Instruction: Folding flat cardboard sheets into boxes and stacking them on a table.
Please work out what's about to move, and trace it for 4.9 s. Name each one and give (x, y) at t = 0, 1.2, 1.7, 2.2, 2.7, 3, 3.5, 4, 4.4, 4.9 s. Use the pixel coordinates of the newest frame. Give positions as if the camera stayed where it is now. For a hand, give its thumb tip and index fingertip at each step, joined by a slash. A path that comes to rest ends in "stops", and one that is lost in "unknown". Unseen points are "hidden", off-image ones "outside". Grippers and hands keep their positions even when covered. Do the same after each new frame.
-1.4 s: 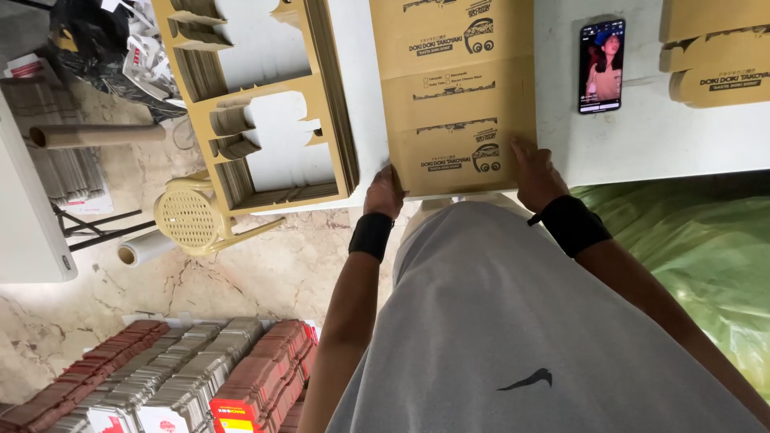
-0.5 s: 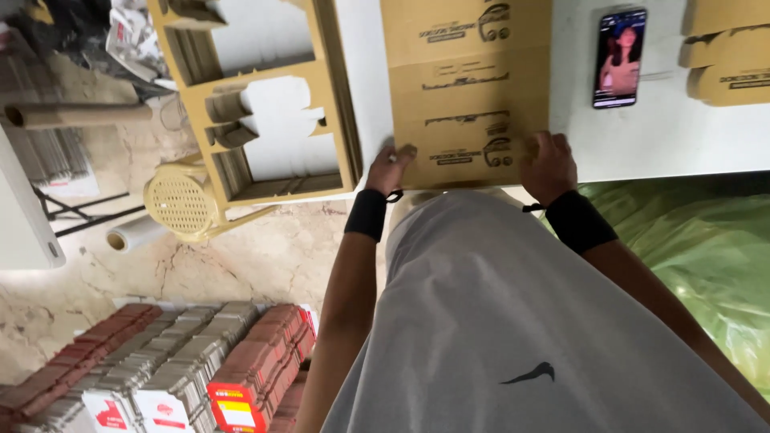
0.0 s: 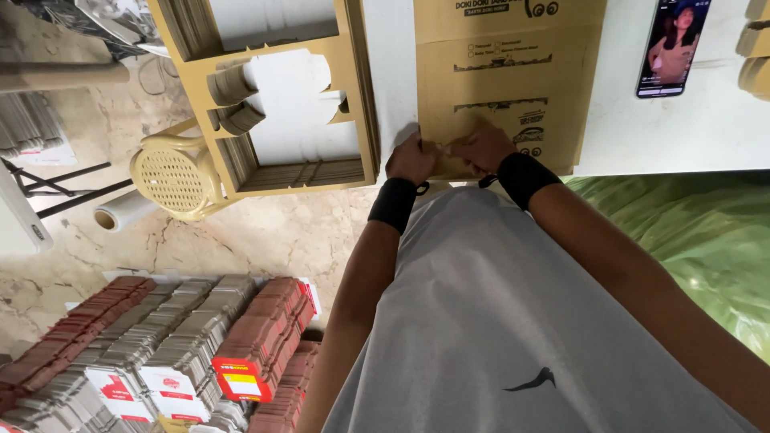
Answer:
stack of printed brown cardboard sheets: (505, 42) (506, 31) (504, 31) (504, 33) (510, 26) (510, 33) (509, 25) (500, 23) stops
left hand: (436, 144)/(425, 136) (440, 146)/(428, 148) (451, 135)/(426, 144) (455, 128)/(432, 140) (461, 137)/(432, 140) (463, 145)/(429, 145) (451, 145)/(428, 143) (448, 146)/(426, 146) (448, 142)/(424, 146) (452, 140)/(427, 144)
right hand: (444, 151)/(466, 165) (451, 163)/(469, 164) (447, 143)/(465, 157) (452, 159)/(471, 164) (455, 137)/(466, 151) (448, 139)/(467, 153) (450, 141)/(467, 151) (453, 151)/(469, 156) (448, 142)/(467, 152) (457, 136)/(471, 145)

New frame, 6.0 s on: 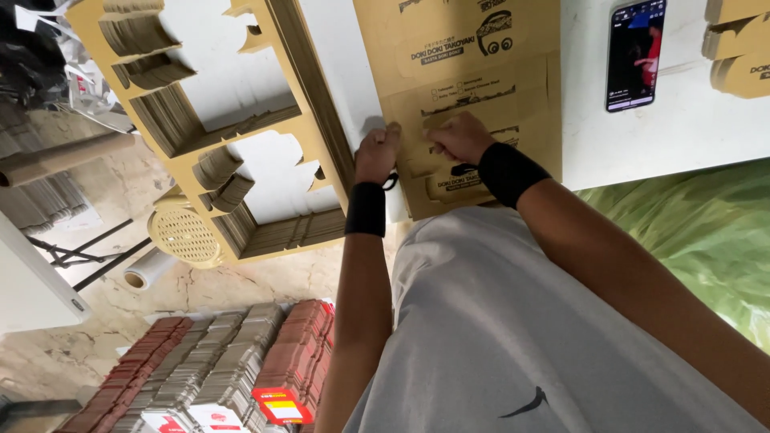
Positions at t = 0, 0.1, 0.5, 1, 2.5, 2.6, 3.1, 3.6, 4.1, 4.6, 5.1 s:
stack of printed brown cardboard sheets: (464, 63) (463, 63) (464, 61) (460, 65) (458, 58) (457, 58) (459, 66) (463, 62) (461, 95) (416, 55) (431, 23)
left hand: (395, 127)/(389, 137) (406, 123)/(392, 131) (400, 122)/(390, 134) (400, 128)/(389, 135) (392, 120)/(380, 127) (391, 121)/(379, 127) (399, 121)/(383, 130) (411, 122)/(378, 112) (424, 130)/(424, 128) (396, 146)/(371, 111) (395, 111)/(400, 112)
right hand: (426, 137)/(437, 153) (418, 141)/(431, 157) (408, 143)/(422, 154) (412, 150)/(421, 158) (399, 116)/(419, 143) (400, 115)/(422, 143) (398, 121)/(420, 145) (406, 127)/(418, 137) (466, 127)/(466, 110) (439, 107)/(450, 117) (444, 102)/(442, 95)

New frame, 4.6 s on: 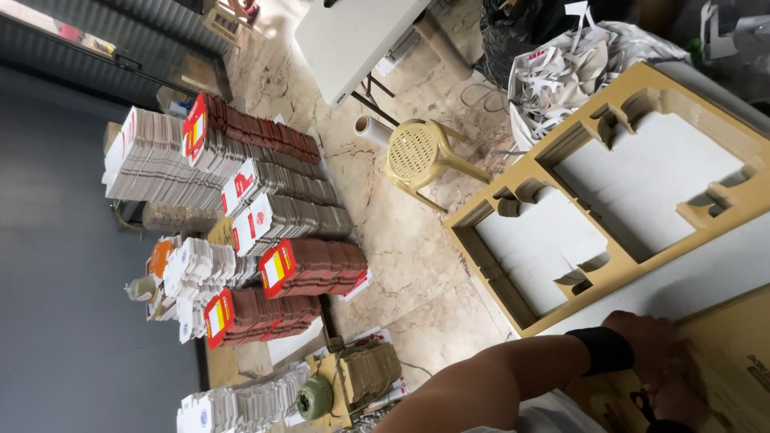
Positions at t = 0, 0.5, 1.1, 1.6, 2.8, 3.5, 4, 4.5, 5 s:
stack of printed brown cardboard sheets: (728, 367) (769, 375) outside outside outside (761, 412) (754, 409) (750, 399) (747, 399)
left hand: (653, 393)/(664, 349) (671, 370)/(664, 368) (670, 391)/(652, 373) (601, 356)/(631, 330) (622, 375)/(613, 362) (630, 372)/(609, 364) (625, 376)/(609, 364) (632, 384)/(611, 371) (649, 392)/(623, 369)
right hand: (654, 381)/(651, 398) (664, 386)/(668, 382) (676, 350)/(678, 353) (718, 404)/outside (629, 380)/(622, 414) (624, 398)/(610, 407) (618, 389)/(609, 402) (617, 405)/(605, 408) (614, 397)/(612, 412)

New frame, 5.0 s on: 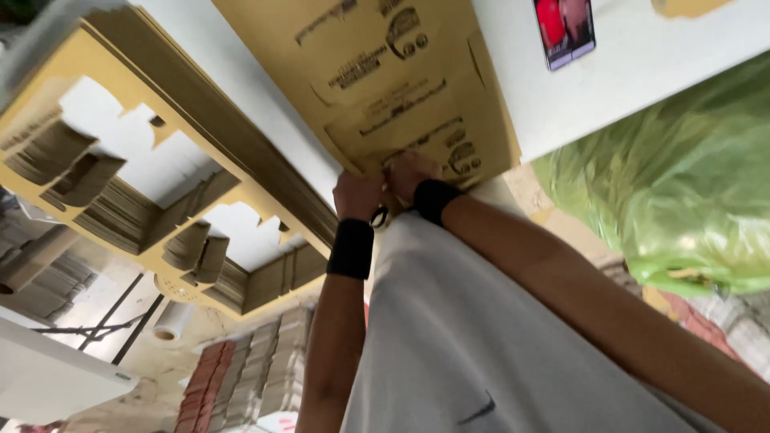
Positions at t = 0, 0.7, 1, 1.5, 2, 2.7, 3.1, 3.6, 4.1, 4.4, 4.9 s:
stack of printed brown cardboard sheets: (383, 72) (384, 72) (381, 74) (378, 76) (396, 84) (401, 88) (398, 79) (384, 73) (393, 69) stops
left hand: (378, 170)/(365, 178) (366, 167)/(356, 173) (363, 171)/(350, 172) (412, 212)/(367, 204) (404, 191)/(378, 200) (389, 199)/(366, 195) (430, 160)/(383, 147) (476, 103)/(405, 73) (505, 120)/(427, 85) (500, 127)/(427, 93) (499, 123)/(417, 91)
right hand: (398, 175)/(408, 184) (397, 182)/(405, 192) (385, 199)/(397, 208) (400, 185)/(412, 186) (413, 153)/(425, 165) (521, 140)/(510, 142) (494, 139)/(496, 131) (490, 129)/(497, 137) (512, 117)/(512, 110) stops

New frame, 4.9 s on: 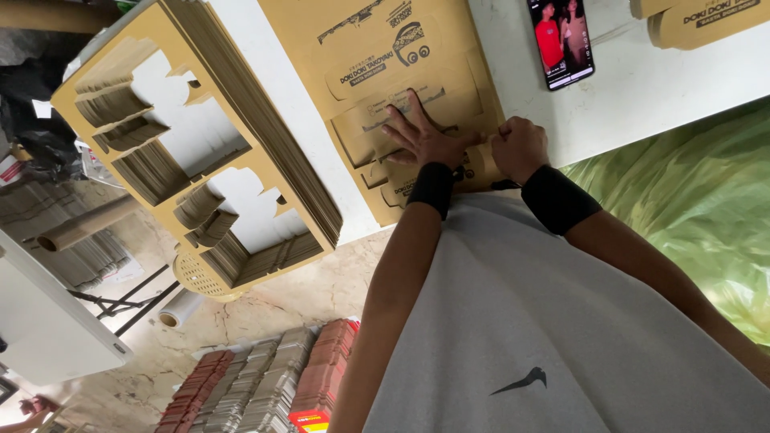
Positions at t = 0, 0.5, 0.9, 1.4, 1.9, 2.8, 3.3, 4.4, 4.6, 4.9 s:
stack of printed brown cardboard sheets: (389, 75) (388, 72) (386, 72) (385, 78) (398, 87) (398, 85) (395, 83) (389, 105) (394, 105) (389, 100)
left hand: (482, 130)/(407, 92) (481, 133)/(407, 91) (476, 132)/(407, 92) (406, 182)/(365, 165) (392, 196)/(359, 201) (387, 192)/(367, 197) (384, 193)/(355, 195) (346, 183)/(375, 177) (357, 195)/(370, 192) (391, 194)/(383, 192)
right hand: (499, 134)/(502, 133) (494, 135)/(499, 135) (490, 152)/(498, 152) (494, 161)/(497, 159) (494, 163)/(503, 151) (493, 162)/(499, 151) (489, 167)/(503, 155) (420, 195)/(443, 201) (428, 175)/(434, 185) (433, 169)/(435, 177)

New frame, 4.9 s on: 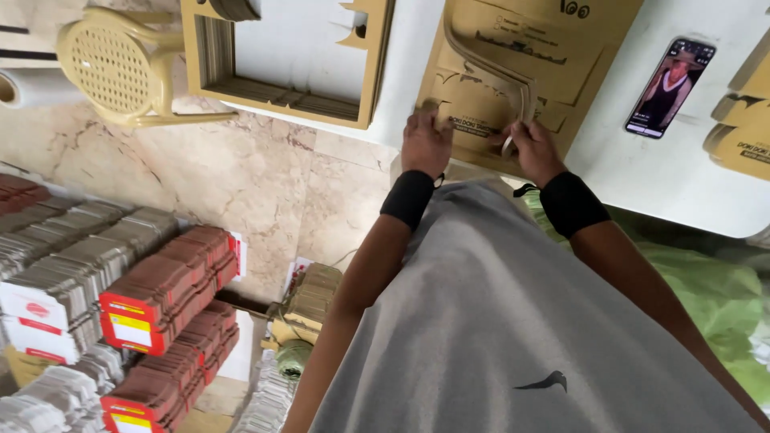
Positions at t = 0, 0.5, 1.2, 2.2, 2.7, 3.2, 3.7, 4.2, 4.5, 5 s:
stack of printed brown cardboard sheets: (529, 30) (542, 11) (574, 29) outside (544, 5) outside (532, 2) (513, 10) (518, 15) (515, 22)
left hand: (449, 122)/(438, 116) (457, 99)/(435, 103) (464, 88)/(443, 93) (415, 91)/(428, 92) (458, 108)/(425, 93) (459, 105)/(431, 79) (531, 137)/(592, 74) (524, 140)/(559, 77) (532, 141)/(564, 75) (533, 140)/(564, 79)
right hand: (509, 125)/(499, 135) (511, 124)/(505, 132) (591, 69)/(589, 94) (491, 151)/(490, 138) (518, 144)/(519, 126) (566, 133)/(556, 143) (532, 135)/(533, 147) (559, 165)/(518, 140) (531, 154)/(515, 133) (517, 124)/(505, 148)

